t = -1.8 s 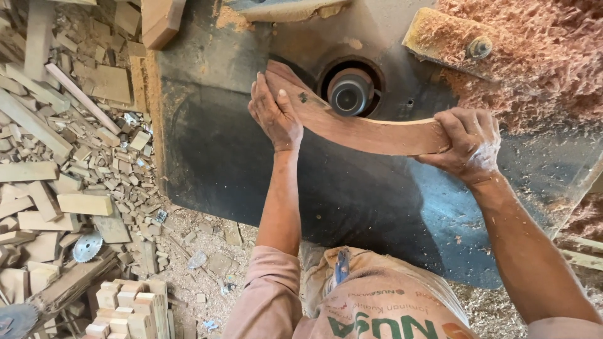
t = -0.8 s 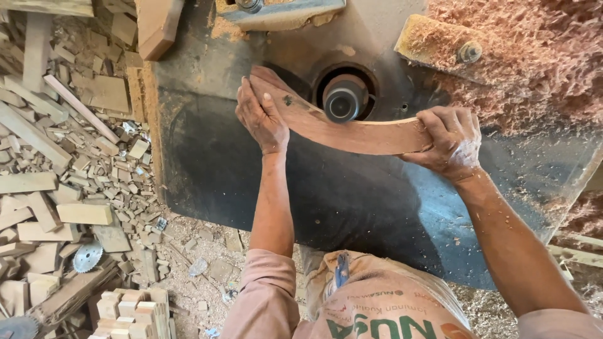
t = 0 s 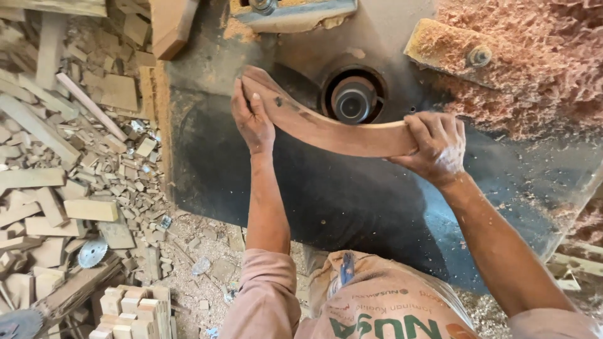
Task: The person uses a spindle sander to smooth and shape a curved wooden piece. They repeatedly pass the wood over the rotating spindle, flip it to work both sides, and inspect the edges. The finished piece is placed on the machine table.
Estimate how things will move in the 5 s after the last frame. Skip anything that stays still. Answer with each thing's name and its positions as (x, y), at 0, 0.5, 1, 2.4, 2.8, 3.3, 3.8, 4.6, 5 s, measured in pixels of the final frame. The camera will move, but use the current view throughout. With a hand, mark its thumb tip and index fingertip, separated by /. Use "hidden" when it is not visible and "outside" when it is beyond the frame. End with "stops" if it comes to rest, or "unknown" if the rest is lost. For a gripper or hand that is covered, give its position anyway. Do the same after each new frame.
curved wooden piece: (337, 138) (406, 210) (500, 260) (479, 263) (506, 267) outside outside (373, 299) (354, 242)
left hand: (252, 95)/(239, 80) (326, 220)/(300, 192) (391, 304)/(410, 286) (352, 266)/(368, 258) (353, 263)/(369, 255) unknown
right hand: (386, 155)/(407, 119) (477, 220)/(486, 219) (455, 277)/(467, 275) (387, 302)/(410, 304) (404, 270)/(431, 286) outside outside outside/(428, 322) (403, 281)/(398, 255)

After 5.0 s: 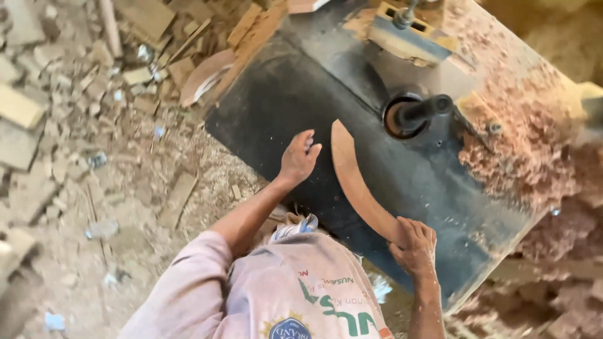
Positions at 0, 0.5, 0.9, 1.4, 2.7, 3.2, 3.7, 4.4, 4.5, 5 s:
curved wooden piece: (363, 202) (395, 212) (414, 208) (418, 185) (423, 170) stops
left hand: (319, 144)/(314, 132) (358, 144)/(350, 127) (379, 144)/(368, 127) (383, 126)/(374, 107) (386, 109)/(377, 92) (386, 107)/(377, 90) (387, 105)/(377, 89) (386, 101)/(377, 85) (385, 100)/(376, 84) (388, 105)/(377, 89)
right hand: (392, 243)/(398, 218) (423, 240)/(441, 224) (439, 240)/(463, 218) (449, 218)/(470, 196) (452, 197)/(473, 182) (451, 196)/(473, 180) (450, 196)/(473, 178) (449, 192)/(472, 175) (450, 191)/(472, 174) (449, 198)/(472, 179)

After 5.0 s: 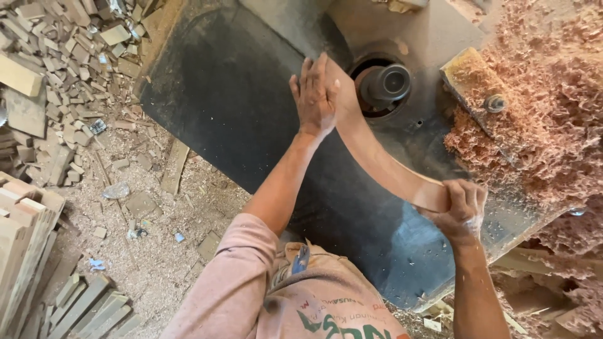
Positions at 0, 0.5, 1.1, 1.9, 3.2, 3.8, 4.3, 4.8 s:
curved wooden piece: (378, 164) (380, 166) (380, 162) (382, 157) (381, 148) (379, 143) (377, 135) (372, 147)
left hand: (336, 81)/(325, 56) (340, 86)/(330, 63) (340, 81)/(331, 58) (340, 74)/(330, 50) (341, 65)/(329, 42) (339, 61)/(328, 37) (334, 52)/(323, 29) (325, 60)/(315, 36)
right hand: (415, 203)/(447, 182) (418, 206)/(451, 188) (421, 201)/(452, 184) (420, 196)/(452, 180) (422, 187)/(454, 170) (428, 180)/(453, 167) (427, 170)/(450, 159) (415, 184)/(444, 165)

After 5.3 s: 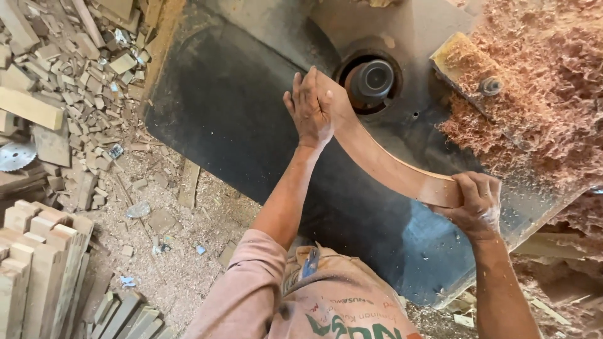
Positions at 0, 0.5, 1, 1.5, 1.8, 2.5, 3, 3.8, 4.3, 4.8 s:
curved wooden piece: (379, 165) (383, 158) (380, 146) (377, 139) (375, 137) (375, 133) (372, 129) (370, 124) (367, 123) (364, 119)
left hand: (327, 92)/(314, 71) (330, 82)/(318, 60) (331, 72)/(316, 51) (328, 65)/(313, 44) (326, 62)/(312, 41) (322, 57)/(308, 36) (320, 53)/(306, 32) (315, 48)/(302, 27) (312, 45)/(299, 24) (309, 40)/(296, 20)
right hand: (428, 202)/(457, 177) (429, 198)/(459, 173) (432, 184)/(459, 164) (427, 181)/(456, 155) (431, 170)/(456, 155) (430, 162)/(454, 148) (428, 163)/(452, 144) (420, 157)/(451, 139) (420, 153)/(447, 133) (419, 148)/(446, 130)

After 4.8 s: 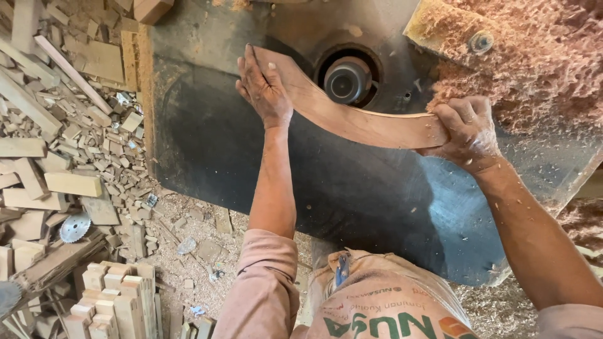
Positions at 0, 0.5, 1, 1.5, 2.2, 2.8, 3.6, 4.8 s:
curved wooden piece: (347, 123) (341, 120) (336, 119) (330, 136) (355, 220) (373, 184) (371, 164) (363, 151)
left hand: (268, 64)/(250, 47) (263, 62)/(246, 45) (257, 59)/(239, 42) (254, 77)/(236, 60) (291, 166)/(268, 151) (308, 129)/(280, 116) (301, 104)/(279, 87) (296, 91)/(274, 74)
right hand: (413, 136)/(435, 110) (408, 140)/(432, 109) (407, 129)/(424, 107) (395, 160)/(413, 132) (405, 243)/(422, 219) (438, 208)/(450, 179) (431, 183)/(450, 162) (426, 171)/(445, 149)

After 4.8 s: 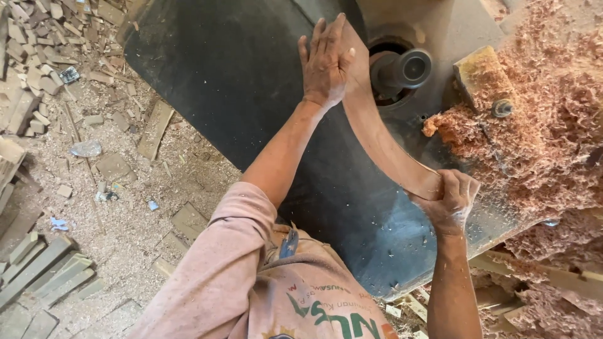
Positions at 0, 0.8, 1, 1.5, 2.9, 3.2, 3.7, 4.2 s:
curved wooden piece: (375, 140) (373, 133) (373, 131) (373, 125) (377, 133) (375, 128) (375, 121) (373, 117)
left hand: (352, 50)/(342, 19) (352, 43)/(342, 12) (352, 40)/(341, 9) (350, 34)/(341, 4) (353, 42)/(345, 12) (351, 38)/(343, 8) (349, 32)/(342, 2) (348, 29)/outside
right hand: (412, 185)/(439, 174) (411, 180)/(439, 168) (412, 178)/(440, 166) (412, 174)/(441, 161) (414, 181)/(444, 167) (415, 176)/(444, 163) (413, 173)/(445, 158) (412, 171)/(444, 156)

